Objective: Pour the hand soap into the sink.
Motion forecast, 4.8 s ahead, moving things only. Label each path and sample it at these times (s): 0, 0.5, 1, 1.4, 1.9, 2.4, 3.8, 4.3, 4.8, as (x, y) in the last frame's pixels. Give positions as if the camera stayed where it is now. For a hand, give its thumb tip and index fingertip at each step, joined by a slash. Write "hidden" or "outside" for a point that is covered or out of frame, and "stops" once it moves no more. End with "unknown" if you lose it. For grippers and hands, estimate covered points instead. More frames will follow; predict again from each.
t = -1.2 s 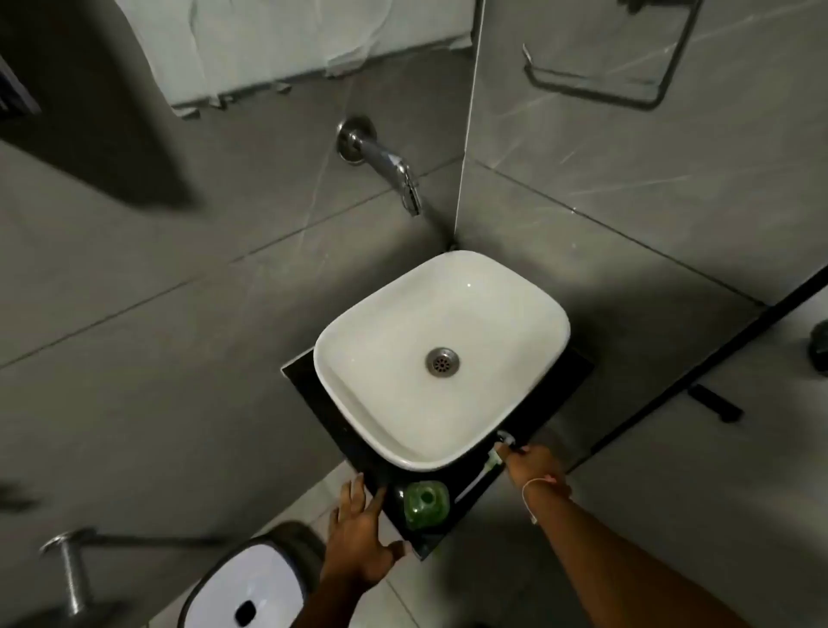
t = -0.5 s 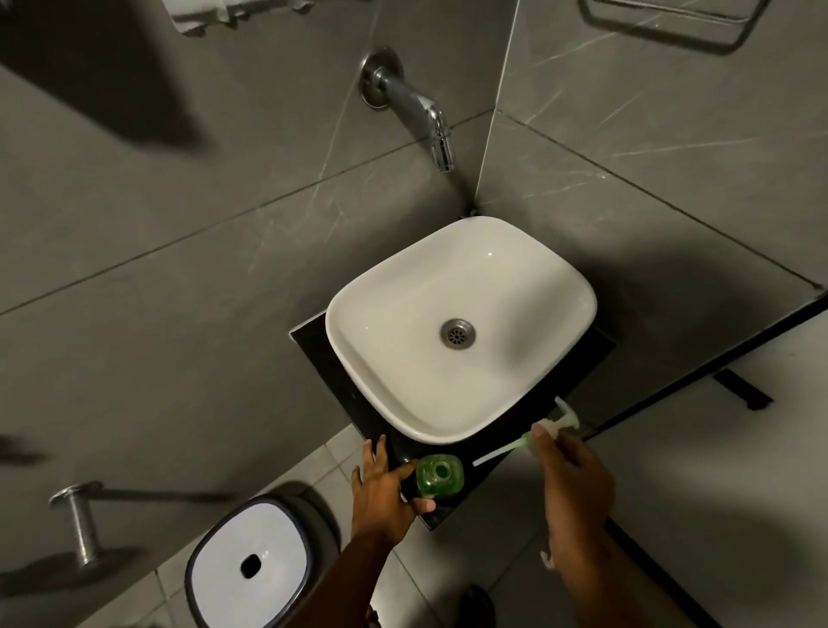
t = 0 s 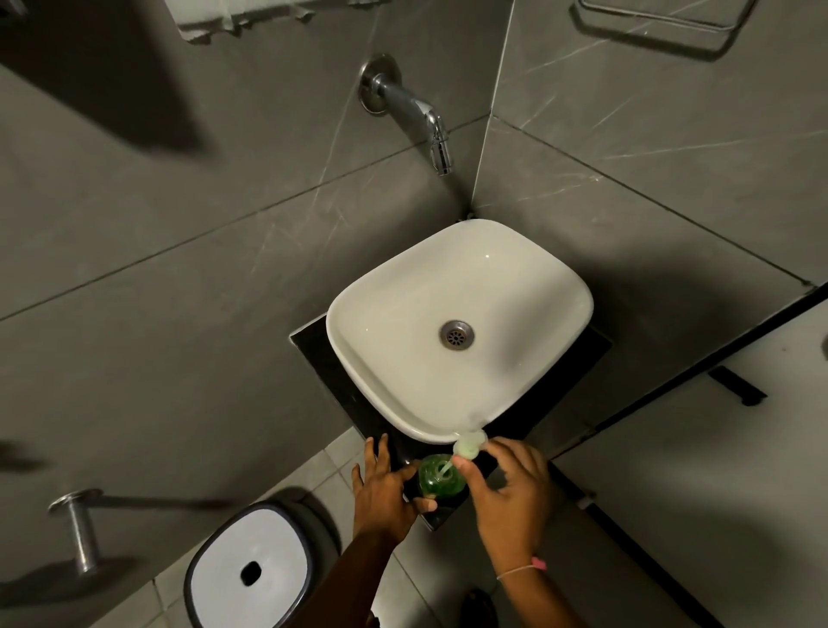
white soap pump with tube: (466, 448) (443, 464) (448, 464) (449, 470) stops
left hand: (435, 502)/(423, 459) (434, 502)/(420, 466) (430, 500)/(419, 476) (426, 499)/(418, 477) (432, 502)/(420, 469) (430, 502)/(419, 471) (429, 500)/(419, 473) (424, 502)/(418, 479) (420, 500)/(420, 468)
right hand: (454, 459)/(474, 448) (428, 485)/(453, 466) (420, 481)/(450, 465) (414, 478)/(449, 463) (426, 487)/(443, 456) (424, 482)/(445, 465) (423, 483)/(439, 454) (418, 483)/(450, 478) (422, 499)/(457, 459)

